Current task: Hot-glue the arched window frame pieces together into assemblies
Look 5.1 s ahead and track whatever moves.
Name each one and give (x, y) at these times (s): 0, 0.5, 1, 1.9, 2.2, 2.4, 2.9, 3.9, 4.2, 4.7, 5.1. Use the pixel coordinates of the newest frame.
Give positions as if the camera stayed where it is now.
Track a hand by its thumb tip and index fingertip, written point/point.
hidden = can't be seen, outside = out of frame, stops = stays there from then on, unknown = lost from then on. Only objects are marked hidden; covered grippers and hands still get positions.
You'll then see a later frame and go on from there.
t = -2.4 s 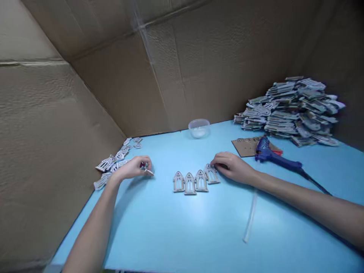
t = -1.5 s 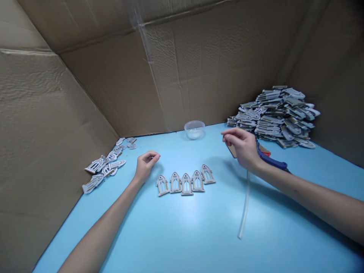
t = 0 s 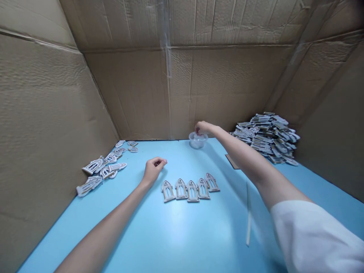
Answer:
stack of translucent plastic panes: (198, 136) (198, 159) (200, 183) (204, 186) (221, 218) (220, 219) (220, 216) (207, 190) (208, 204) stops
left hand: (168, 161)/(166, 164) (181, 164)/(179, 160) (195, 180)/(194, 187) (200, 188)/(200, 192) (210, 208)/(216, 212) (209, 208)/(214, 212) (211, 207)/(213, 211) (200, 191)/(201, 196) (202, 201)/(207, 204) stops
right hand: (195, 134)/(197, 134) (194, 157)/(195, 156) (198, 179)/(197, 176) (207, 169)/(207, 172) (213, 173)/(207, 172) (214, 177)/(209, 176) (214, 177)/(212, 178) (212, 175)/(214, 177) (210, 182)/(207, 181) (207, 182)/(204, 181) (206, 184)/(203, 180)

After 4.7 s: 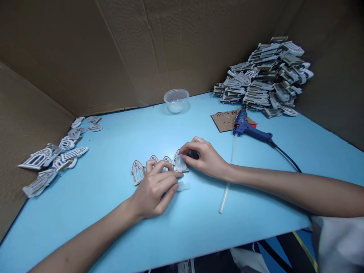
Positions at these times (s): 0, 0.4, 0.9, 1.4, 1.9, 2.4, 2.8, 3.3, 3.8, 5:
stack of translucent plastic panes: (183, 186) (183, 185) (168, 169) hidden hidden hidden hidden (166, 171) hidden hidden
left hand: (175, 184)/(177, 188) (174, 182)/(179, 185) (160, 167)/(165, 175) (186, 208)/(178, 212) (187, 205)/(179, 212) (187, 206)/(180, 212) (187, 205)/(180, 211) (163, 173)/(165, 185) (184, 210)/(174, 215) (178, 197)/(177, 200)
right hand: (183, 157)/(179, 156) (182, 159)/(178, 155) (184, 159)/(174, 163) (176, 158)/(165, 160) (169, 161)/(169, 161) (168, 164)/(169, 165) (169, 165)/(168, 162) (167, 177)/(175, 180) (163, 151)/(170, 152) (153, 166)/(151, 167)

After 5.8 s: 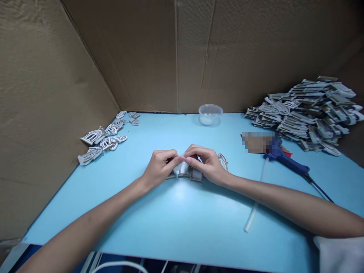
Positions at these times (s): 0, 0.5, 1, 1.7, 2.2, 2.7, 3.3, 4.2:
stack of translucent plastic panes: (183, 161) (165, 154) (166, 154) (170, 159) (182, 151) hidden hidden hidden
left hand: (185, 158)/(172, 168) (169, 144)/(166, 157) (169, 144)/(167, 158) (172, 149)/(164, 161) (170, 146)/(172, 144) (176, 158)/(175, 155) (172, 157)/(174, 155) (179, 158)/(180, 152)
right hand: (184, 159)/(183, 163) (172, 164)/(176, 169) (170, 167)/(168, 169) (166, 157)/(175, 164) (180, 145)/(184, 149) (208, 105)/(209, 106) (178, 158)/(175, 153) (256, 136)/(261, 137)

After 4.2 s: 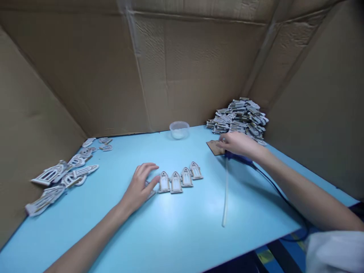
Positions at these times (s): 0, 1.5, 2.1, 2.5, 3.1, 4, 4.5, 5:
blue hot glue gun: (238, 157) (213, 155) (212, 171) (212, 175) (212, 177) (213, 159) (213, 159) (213, 174)
white arched window frame: (187, 177) (193, 185) (191, 186) (191, 187) (191, 186) (192, 185) (192, 190) (191, 189)
left hand: (158, 176)/(160, 170) (188, 188)/(197, 183) (189, 190)/(182, 183) (190, 190)/(182, 185) (189, 190)/(183, 185) (185, 191)/(190, 184) (188, 196)/(189, 191) (190, 194)/(186, 181)
right hand: (217, 144)/(221, 144) (211, 159)/(207, 168) (207, 175)/(214, 181) (206, 180)/(215, 181) (206, 181)/(216, 182) (209, 161)/(209, 170) (209, 161)/(209, 171) (210, 179)/(214, 184)

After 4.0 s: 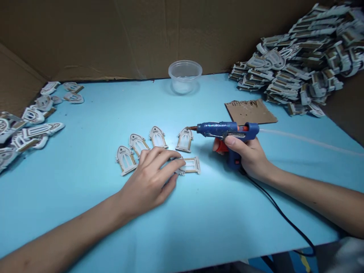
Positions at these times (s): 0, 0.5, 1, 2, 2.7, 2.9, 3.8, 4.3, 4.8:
blue hot glue gun: (229, 133) (229, 132) (222, 153) (214, 158) (214, 159) (215, 159) (233, 129) (234, 126) (232, 129)
white arched window frame: (187, 165) (186, 173) (185, 171) (185, 170) (185, 170) (185, 170) (184, 168) (186, 168) (185, 182)
left hand: (175, 174)/(183, 165) (178, 180)/(181, 174) (182, 177)/(178, 158) (184, 177)/(177, 159) (185, 178)/(177, 159) (185, 179)/(177, 159) (181, 172)/(180, 155) (171, 160)/(177, 156) (188, 185)/(175, 176)
right hand: (222, 137)/(217, 149) (222, 137)/(217, 150) (216, 164)/(218, 167) (205, 168)/(217, 170) (205, 168)/(213, 170) (206, 168)/(213, 170) (228, 132)/(218, 145) (230, 126)/(220, 140) (225, 129)/(217, 144)

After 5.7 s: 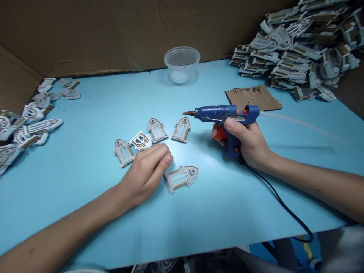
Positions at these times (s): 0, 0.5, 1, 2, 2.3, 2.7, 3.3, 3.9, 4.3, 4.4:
blue hot glue gun: (229, 117) (227, 117) (223, 108) (219, 111) (218, 112) (218, 113) (219, 113) (217, 114) (222, 110) (222, 110)
white arched window frame: (181, 178) (180, 185) (174, 190) (174, 190) (174, 194) (178, 199) (178, 199) (177, 193) stops
left hand: (170, 155)/(166, 169) (187, 174)/(186, 174) (170, 155)/(166, 170) (177, 164)/(174, 173) (179, 195)/(167, 187) (174, 177)/(163, 185) (170, 188)/(154, 184) (174, 187)/(161, 193) (151, 143)/(157, 145) (161, 145)/(172, 138)
right hand: (221, 119)/(216, 135) (223, 118)/(216, 133) (208, 145)/(208, 126) (212, 130)/(207, 126) (211, 130)/(207, 127) (211, 131)/(208, 129) (211, 130)/(208, 129) (212, 130)/(208, 131) (214, 128)/(210, 131) (208, 127)/(205, 127)

